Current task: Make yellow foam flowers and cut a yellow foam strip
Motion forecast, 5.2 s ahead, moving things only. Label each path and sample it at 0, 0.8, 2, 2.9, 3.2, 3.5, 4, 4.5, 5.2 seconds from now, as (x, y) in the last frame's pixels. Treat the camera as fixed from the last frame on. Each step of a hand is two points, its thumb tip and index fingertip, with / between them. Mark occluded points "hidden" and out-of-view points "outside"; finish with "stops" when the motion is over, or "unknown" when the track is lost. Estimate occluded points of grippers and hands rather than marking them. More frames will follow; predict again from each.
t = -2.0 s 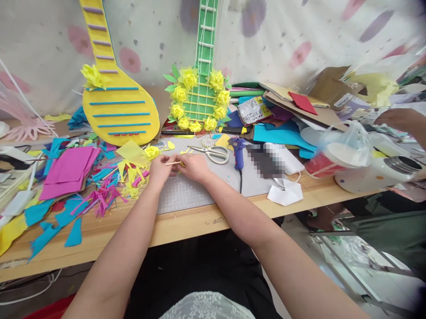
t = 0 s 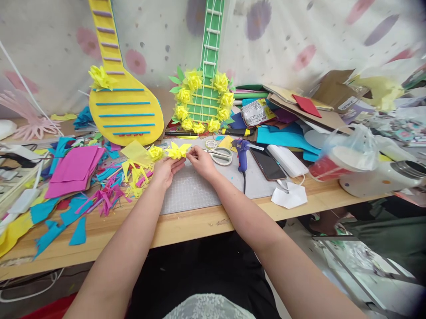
thin wooden stick: (188, 153) hidden (185, 167) (187, 166) (181, 161) (180, 159) stops
left hand: (180, 158)/(180, 154) (184, 157)/(179, 154) (182, 161)/(184, 157) (182, 155)/(178, 153) (177, 153)/(173, 152) (175, 152)/(169, 152) (173, 152)/(171, 150) (171, 153)/(169, 151) (172, 153)/(167, 153)
right hand: (186, 155)/(189, 156) (187, 158)/(191, 158) (188, 158)/(189, 150) (190, 158)/(192, 149) (183, 164)/(185, 154) (177, 163)/(185, 163) (179, 158)/(187, 162) (181, 157)/(184, 165) (179, 161)/(185, 164)

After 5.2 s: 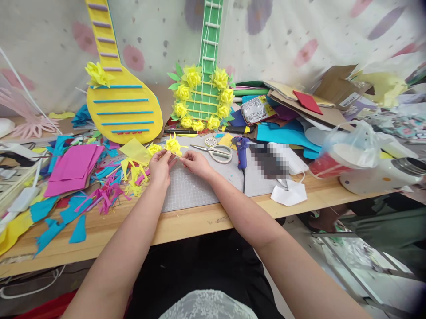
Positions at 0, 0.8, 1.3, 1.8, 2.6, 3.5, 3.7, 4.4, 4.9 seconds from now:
right hand: (178, 159)/(184, 162) (181, 155)/(183, 160) (180, 155)/(183, 159) (183, 152)/(183, 160) (181, 156)/(180, 162) (182, 159)/(185, 162) (181, 158)/(184, 162) (178, 160)/(181, 163) (178, 156)/(180, 150)

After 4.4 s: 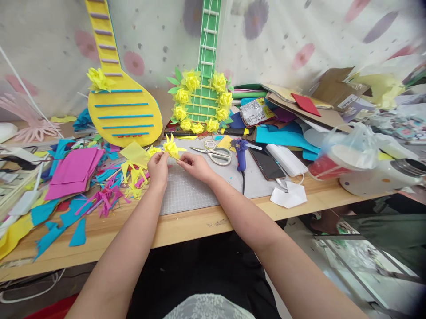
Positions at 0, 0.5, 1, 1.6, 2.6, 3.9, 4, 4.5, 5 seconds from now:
yellow foam flower: (171, 148) (174, 150) (176, 150) (180, 151) (172, 147) stops
thin wooden stick: (176, 159) (179, 158) (185, 157) (191, 157) (178, 157) (177, 159) (176, 159) (175, 157) (175, 161)
left hand: (168, 152)/(167, 156) (172, 155)/(172, 158) (174, 155)/(171, 154) (179, 152)/(174, 153) (171, 151)/(167, 151) (169, 153)/(167, 152) stops
right hand: (178, 163)/(180, 166) (178, 158)/(180, 153) (181, 158)/(180, 158) (193, 143)/(190, 146) (181, 158)/(182, 163) (180, 158)/(183, 163) (179, 159)/(183, 163) (177, 160)/(181, 164) (177, 162)/(182, 168)

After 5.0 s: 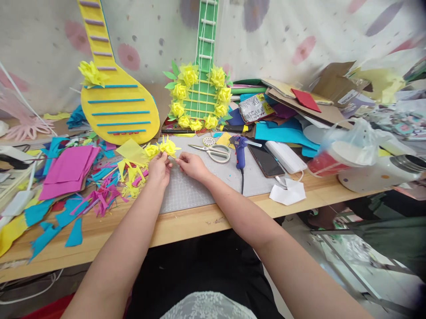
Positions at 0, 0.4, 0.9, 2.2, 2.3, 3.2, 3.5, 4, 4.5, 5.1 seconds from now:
yellow foam flower: (167, 147) (169, 147) (167, 146) (173, 150) (174, 149) (173, 148) (174, 148) (176, 149) stops
thin wooden stick: (173, 159) (174, 156) (173, 156) (187, 142) (185, 144) (181, 150) (180, 151) (181, 152) (175, 150) (182, 152)
left hand: (167, 152)/(166, 152) (167, 149)/(165, 151) (169, 151)/(164, 149) (164, 156)/(158, 149) (171, 157)/(162, 150) (174, 159)/(172, 158) (178, 161)/(175, 160) (179, 162)/(176, 163) (175, 158)/(176, 155) (176, 160)/(176, 158)
right hand: (174, 160)/(179, 166) (176, 159)/(180, 165) (174, 161)/(179, 164) (188, 150)/(189, 153) (187, 151)/(190, 154) (177, 155)/(178, 153) (182, 158)/(178, 156) (179, 157)/(179, 156) (180, 155)/(179, 157) (185, 159)/(184, 157)

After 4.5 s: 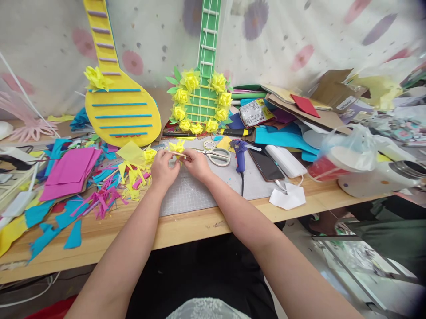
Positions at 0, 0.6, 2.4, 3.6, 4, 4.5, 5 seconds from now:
thin wooden stick: (176, 153) (183, 155) (187, 143) (189, 152) (175, 156) (175, 155) (181, 153)
right hand: (181, 158)/(180, 160) (186, 162)/(184, 160) (184, 150)/(189, 154) (184, 153)/(185, 150) (184, 155)/(185, 149) (183, 155)/(183, 147) (179, 155)/(186, 146)

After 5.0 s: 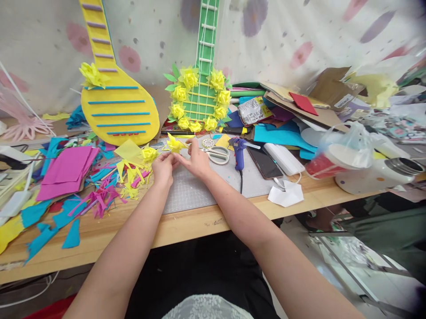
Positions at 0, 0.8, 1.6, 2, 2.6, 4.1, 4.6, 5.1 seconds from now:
yellow foam flower: (175, 144) (170, 148) (170, 150) (165, 148) (165, 148) (168, 145) stops
thin wooden stick: (180, 152) (177, 154) (182, 154) (171, 159) (172, 161) (174, 156) (172, 154) (171, 157)
right hand: (177, 153)/(184, 144) (180, 155)/(179, 160) (177, 153)/(181, 166) (175, 159)/(178, 161) (176, 160)/(178, 162) (174, 158)/(180, 163) (174, 159)/(179, 163) (172, 161)/(178, 167)

